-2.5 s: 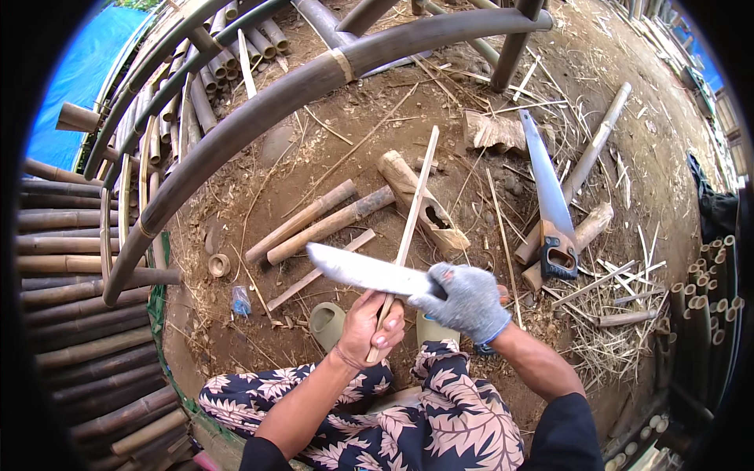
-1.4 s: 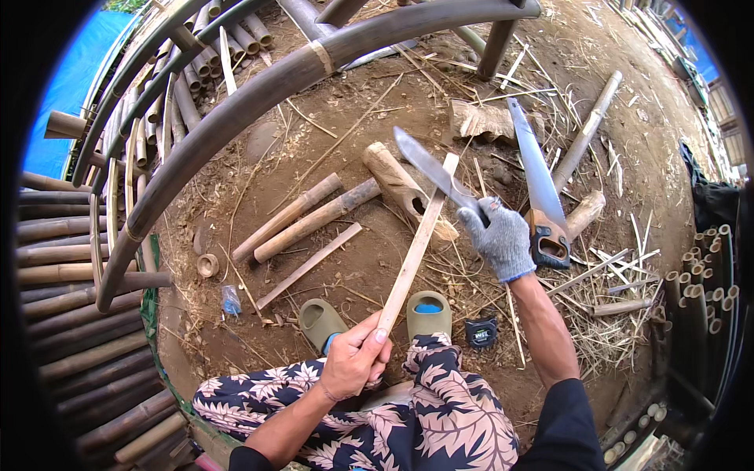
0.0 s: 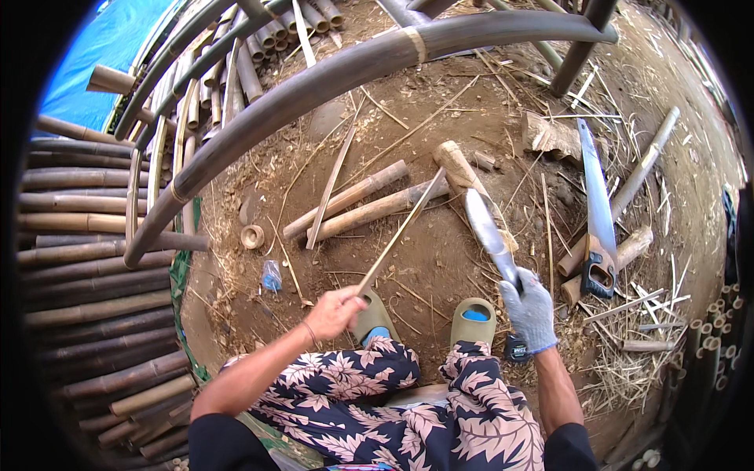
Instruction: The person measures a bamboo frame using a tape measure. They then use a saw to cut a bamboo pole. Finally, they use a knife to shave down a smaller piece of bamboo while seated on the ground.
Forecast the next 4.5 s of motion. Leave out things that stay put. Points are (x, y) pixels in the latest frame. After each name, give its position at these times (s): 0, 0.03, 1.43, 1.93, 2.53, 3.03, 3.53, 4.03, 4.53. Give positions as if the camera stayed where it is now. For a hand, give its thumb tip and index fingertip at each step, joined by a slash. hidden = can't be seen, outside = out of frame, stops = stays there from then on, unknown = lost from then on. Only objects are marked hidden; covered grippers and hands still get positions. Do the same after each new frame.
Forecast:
large steel knife: (500, 251) (490, 248) (450, 278) (577, 174) (478, 244) (473, 231) (556, 180) (480, 238) (509, 214)
flat bamboo strip with a dark side: (395, 240) (398, 239) (465, 224) (491, 285) (474, 266) (471, 272) (458, 278) (474, 269) (358, 206)
left hand: (356, 297)/(364, 298) (366, 300)/(374, 300) (439, 282)/(443, 260) (420, 362)/(432, 336) (429, 310)/(448, 288) (427, 330)/(442, 308) (397, 353)/(420, 329) (441, 321)/(446, 300) (419, 284)/(420, 263)
right hand: (504, 281)/(513, 281) (497, 280)/(508, 278) (464, 300)/(485, 288) (574, 207)/(570, 226) (483, 270)/(506, 267) (487, 264)/(508, 264) (553, 218)/(555, 222) (484, 272)/(504, 271) (505, 247)/(493, 266)

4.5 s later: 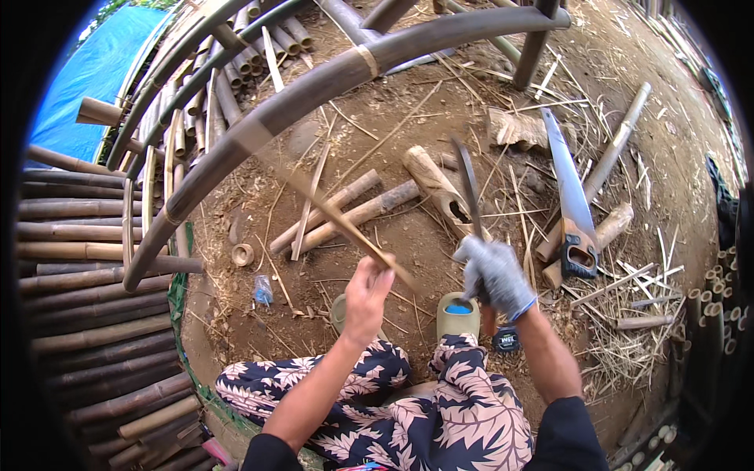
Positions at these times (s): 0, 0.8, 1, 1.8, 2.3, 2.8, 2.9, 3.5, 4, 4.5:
large steel knife: (474, 206) (411, 277) (436, 244) (540, 169) (444, 232) (508, 178) (435, 236) (460, 210) (462, 210) (469, 206)
flat bamboo strip with a dark side: (330, 212) (416, 241) (419, 258) (426, 285) (429, 268) (392, 290) (406, 264) (409, 313) (406, 262) (428, 296)
left hand: (394, 280)/(394, 261) (400, 307)/(403, 298) (398, 324)/(398, 302) (395, 343)/(399, 327) (412, 310)/(416, 287) (378, 331)/(394, 314) (384, 300)/(407, 285) (384, 339)/(409, 323) (388, 301)/(407, 291) (406, 338)/(416, 316)
right hand: (472, 237)/(464, 258) (431, 289)/(457, 282) (449, 266)/(472, 259) (526, 211)/(536, 219) (457, 257)/(477, 256) (507, 217)/(516, 223) (460, 267)/(477, 260) (471, 235)/(494, 235) (474, 245)/(487, 247) (469, 245)/(491, 246)

